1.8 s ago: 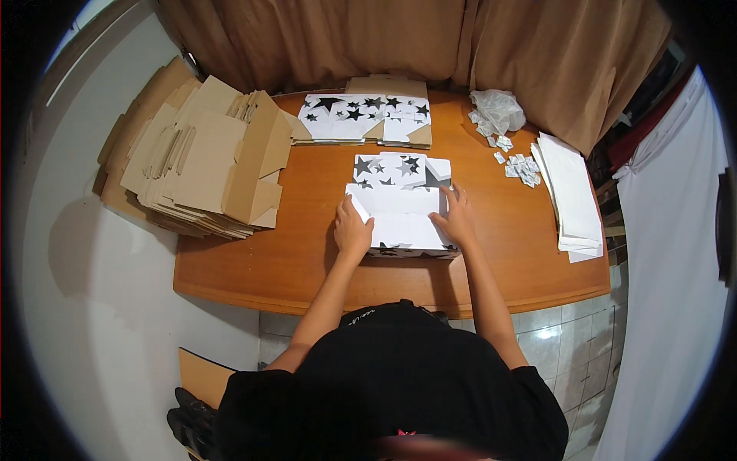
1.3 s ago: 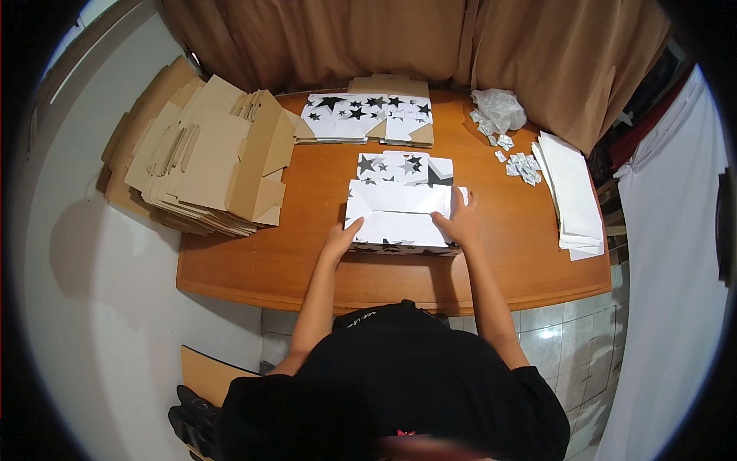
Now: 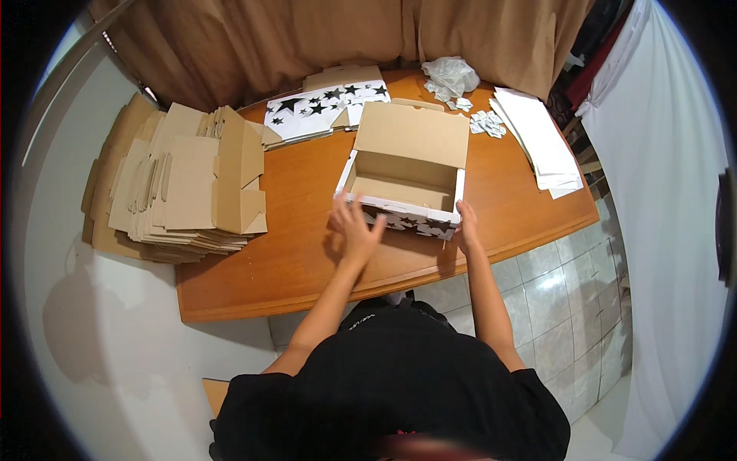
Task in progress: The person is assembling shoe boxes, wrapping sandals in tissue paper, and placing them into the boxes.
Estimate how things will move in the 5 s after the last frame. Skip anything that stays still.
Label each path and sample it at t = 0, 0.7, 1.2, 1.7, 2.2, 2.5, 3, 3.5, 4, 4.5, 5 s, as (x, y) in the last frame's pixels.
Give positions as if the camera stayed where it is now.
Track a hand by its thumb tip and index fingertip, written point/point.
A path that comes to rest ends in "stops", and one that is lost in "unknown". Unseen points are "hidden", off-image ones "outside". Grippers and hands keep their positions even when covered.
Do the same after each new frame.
white shoe box with star pattern: (402, 187) (429, 171) (448, 153) (443, 155) (445, 153) (443, 151) (416, 173) (413, 185) stops
white tissue paper sheet: (538, 134) (538, 134) (538, 134) (544, 132) (545, 129) (547, 126) (531, 95) (426, 148) (427, 152) (420, 146) (421, 147)
left hand: (382, 218)/(364, 196) (385, 191)/(375, 182) (450, 175)/(447, 161) (487, 188)/(485, 172) (480, 179)/(474, 166) (445, 188)/(436, 177) (409, 215)/(403, 205) (390, 190)/(373, 180) (384, 200)/(377, 179) (432, 204)/(419, 209) (438, 215)/(411, 217)
right hand: (458, 201)/(454, 197) (488, 176)/(488, 174) (521, 174)/(527, 166) (537, 176)/(537, 169) (536, 172)/(539, 172) (546, 156)/(548, 159) (487, 129)/(490, 121) (398, 215)/(403, 210) (438, 150)/(437, 140) (430, 158)/(420, 140) (430, 159)/(426, 139)

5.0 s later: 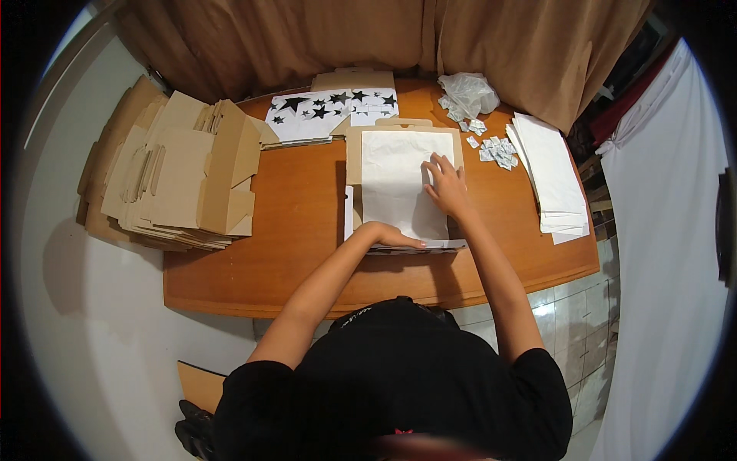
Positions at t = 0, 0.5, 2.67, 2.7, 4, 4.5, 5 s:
white shoe box with star pattern: (405, 210) (407, 209) (355, 225) stops
white tissue paper sheet: (407, 187) (346, 227) stops
black thong sandal: hidden hidden hidden hidden (196, 442) (238, 403) (272, 349)
black thong sandal: hidden hidden hidden hidden (198, 445) (238, 408) (299, 351)
left hand: (424, 249)/(400, 242) (391, 254)/(388, 243) outside outside (226, 457)/(214, 456) (240, 412)/(231, 408) (263, 367)/(264, 353)
right hand: (427, 186)/(426, 163) (450, 205)/(461, 194) outside/(259, 454) outside/(260, 454) (264, 422)/(260, 412) (293, 385)/(292, 373) (307, 306)/(303, 290)

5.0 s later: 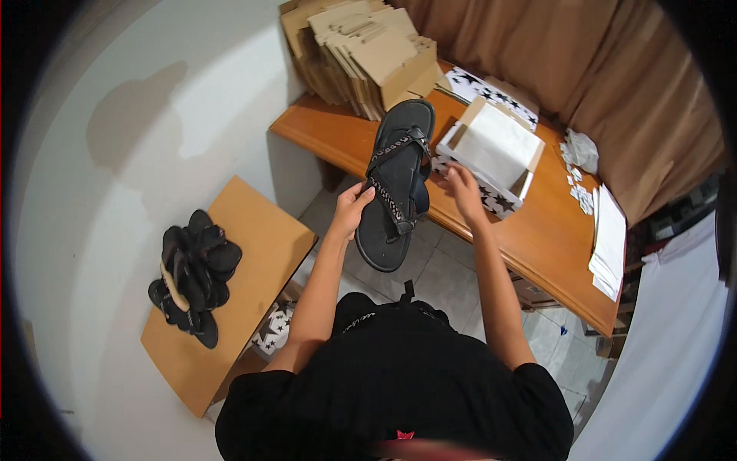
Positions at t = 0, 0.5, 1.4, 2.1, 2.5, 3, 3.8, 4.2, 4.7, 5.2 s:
white shoe box with star pattern: (488, 159) (488, 159) (488, 159) (488, 159) (488, 159) (488, 159) (483, 170) (483, 168) (497, 176) (515, 176)
black thong sandal: (394, 182) (467, 164) (514, 165) (489, 176) (482, 179) hidden hidden hidden hidden hidden
black thong sandal: (415, 198) (474, 191) (432, 131) (443, 138) (449, 142) (479, 167) (476, 187) (468, 188) (500, 199) (500, 199)
left hand: (373, 190)/(379, 184) (444, 156)/(455, 161) (422, 115)/(432, 121) unknown
right hand: (449, 169)/(446, 163) (513, 119)/(514, 124) (549, 167)/(552, 173) (513, 191)/(527, 192) (500, 192)/(513, 198) (526, 146)/(525, 143) (518, 180)/(520, 181) (493, 193)/(505, 187) (536, 205)/(539, 195) (568, 195)/(566, 198)

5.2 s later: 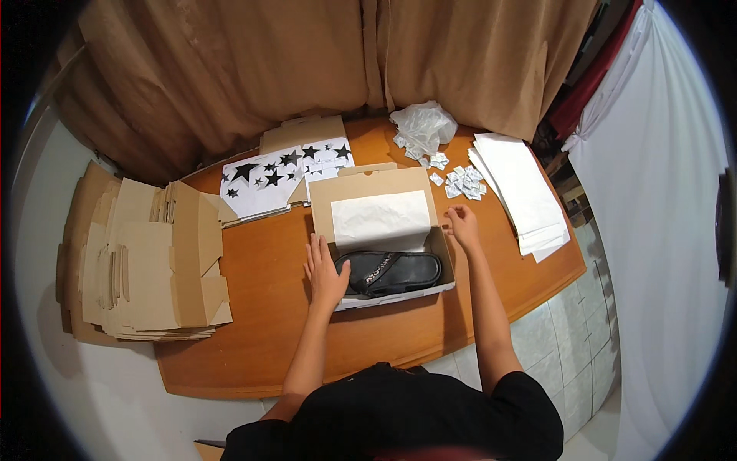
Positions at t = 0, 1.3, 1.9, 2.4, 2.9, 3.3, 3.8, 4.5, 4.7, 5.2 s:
white shoe box with star pattern: (383, 255) (383, 255) (383, 255) (383, 255) (383, 255) (383, 255) (367, 263) (365, 258) (365, 267) (364, 273)
white tissue paper sheet: (382, 221) (373, 220) (356, 229) (371, 277) (374, 279) (373, 284) (371, 287) (371, 287) (371, 287) hidden
left hand: (345, 263)/(320, 237) (322, 272)/(328, 242) (328, 270)/(312, 247) (324, 302)/(340, 300) (379, 322)/(364, 310) (373, 315)/(362, 302) (349, 303)/(316, 284) (347, 297)/(314, 278) (343, 303)/(329, 296) (364, 326)/(363, 312)
right hand: (447, 209)/(446, 210) (406, 228)/(414, 206) (398, 231)/(403, 213) (408, 294)/(414, 285) (385, 312)/(399, 297) (396, 293)/(401, 281) (402, 274)/(427, 240) (431, 205)/(422, 199) (443, 219)/(426, 211) (414, 293)/(422, 274)

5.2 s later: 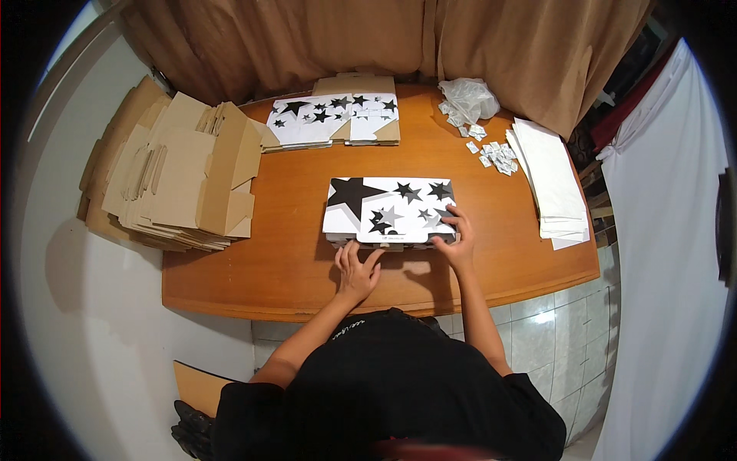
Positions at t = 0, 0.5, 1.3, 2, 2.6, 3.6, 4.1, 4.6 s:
white shoe box with star pattern: (389, 212) (391, 210) (391, 210) (391, 209) (392, 209) (369, 228) (365, 234) (327, 322)
left hand: (378, 265)/(380, 249) (372, 270)/(384, 253) (376, 265)/(385, 251) (380, 247)/(383, 234) (380, 247)/(383, 237) (332, 224)/(310, 210) (351, 273)/(342, 259) (326, 372)/(314, 348)
right hand: (433, 237)/(444, 222) (423, 238)/(433, 221) (405, 255)/(413, 241) (396, 246)/(397, 243) (396, 240)/(399, 232) (417, 256)/(432, 259) (392, 264)/(389, 243) (372, 353)/(365, 319)

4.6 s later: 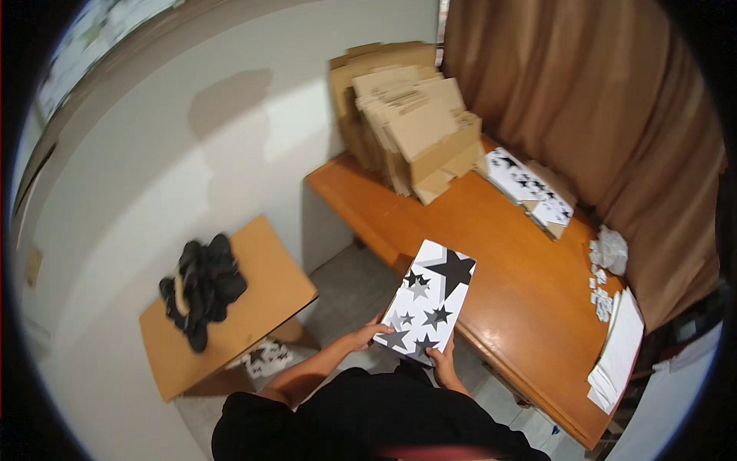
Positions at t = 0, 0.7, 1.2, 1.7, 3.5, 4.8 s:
white shoe box with star pattern: (426, 302) (186, 333) (84, 360) hidden hidden hidden
left hand: (393, 329)/(391, 311) (197, 403)/(188, 368) (138, 424)/(115, 396) unknown
right hand: (429, 352)/(446, 327) (246, 394)/(221, 337) (140, 405)/(103, 357) unknown

